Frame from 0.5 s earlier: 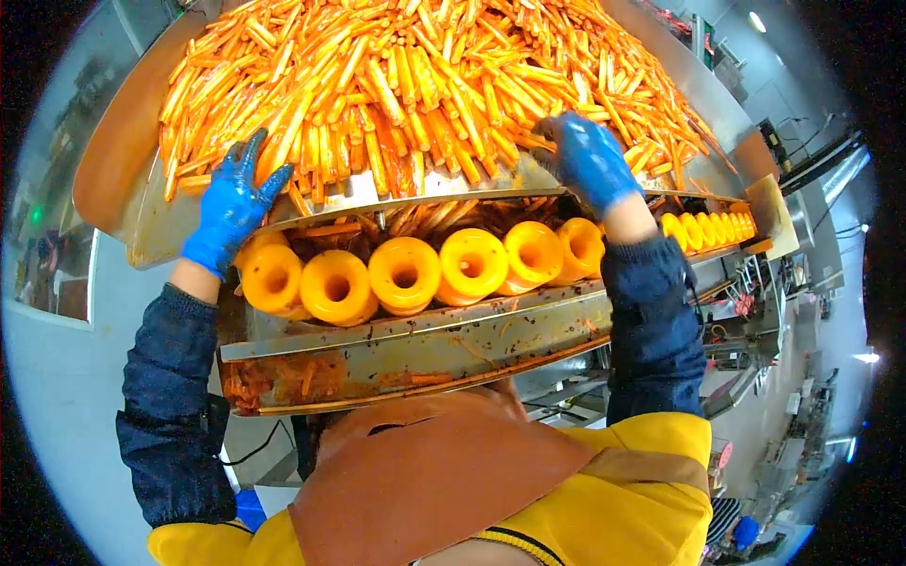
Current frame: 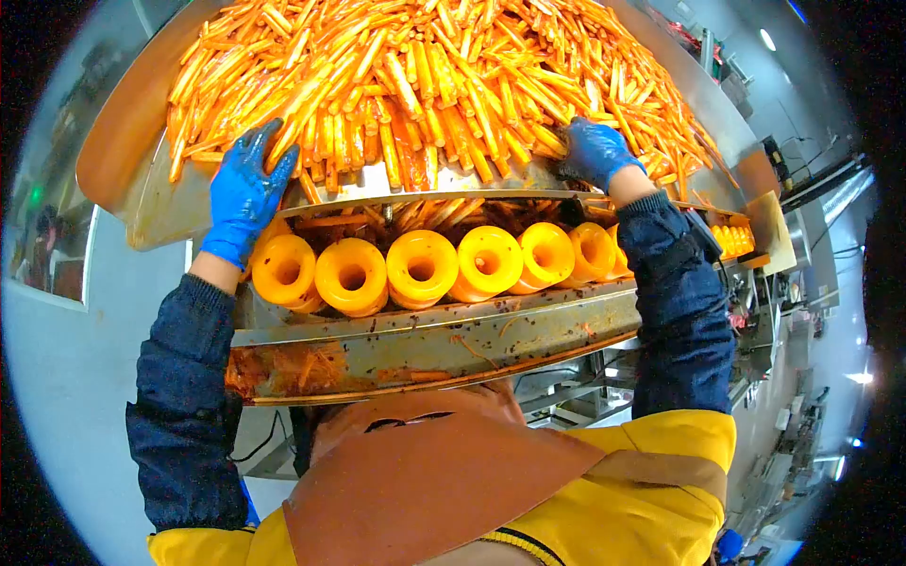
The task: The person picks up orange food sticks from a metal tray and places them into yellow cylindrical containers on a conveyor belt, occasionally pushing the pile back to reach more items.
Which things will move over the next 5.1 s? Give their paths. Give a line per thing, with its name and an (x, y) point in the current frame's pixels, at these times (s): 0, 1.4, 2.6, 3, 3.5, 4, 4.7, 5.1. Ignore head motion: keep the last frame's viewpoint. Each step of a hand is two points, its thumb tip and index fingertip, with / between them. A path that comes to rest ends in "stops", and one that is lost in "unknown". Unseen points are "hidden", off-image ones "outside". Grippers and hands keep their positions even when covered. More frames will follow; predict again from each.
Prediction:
bunch of orange food sticks: (549, 141) (463, 227) hidden hidden hidden hidden hidden hidden
bunch of orange food sticks: hidden hidden (598, 150) (566, 171) (420, 245) hidden hidden hidden
bunch of orange food sticks: hidden hidden hidden hidden hidden (424, 91) (458, 231) (528, 239)
right hand: (562, 156)/(564, 140) (454, 223)/(450, 220) (584, 149)/(598, 143) (552, 168)/(545, 164) (390, 266)/(400, 231) (399, 62)/(434, 62) (453, 218)/(457, 210) (522, 215)/(522, 207)

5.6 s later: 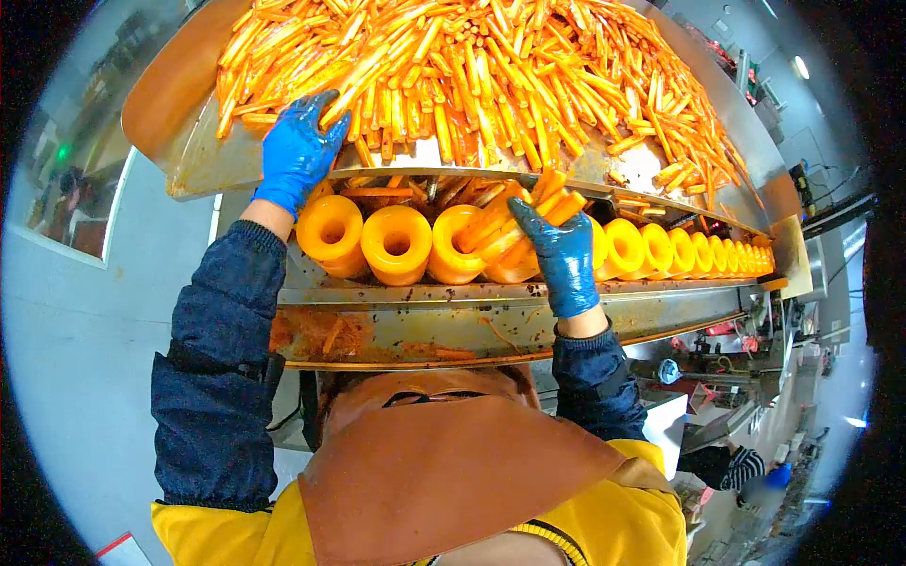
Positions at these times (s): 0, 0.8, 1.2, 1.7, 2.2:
bunch of orange food sticks: (512, 219) (502, 230) (493, 233) hidden hidden
right hand: (511, 209)/(521, 202) (504, 217)/(500, 200) (505, 200)/(499, 181) (472, 161)/(481, 149) (561, 132)/(579, 112)

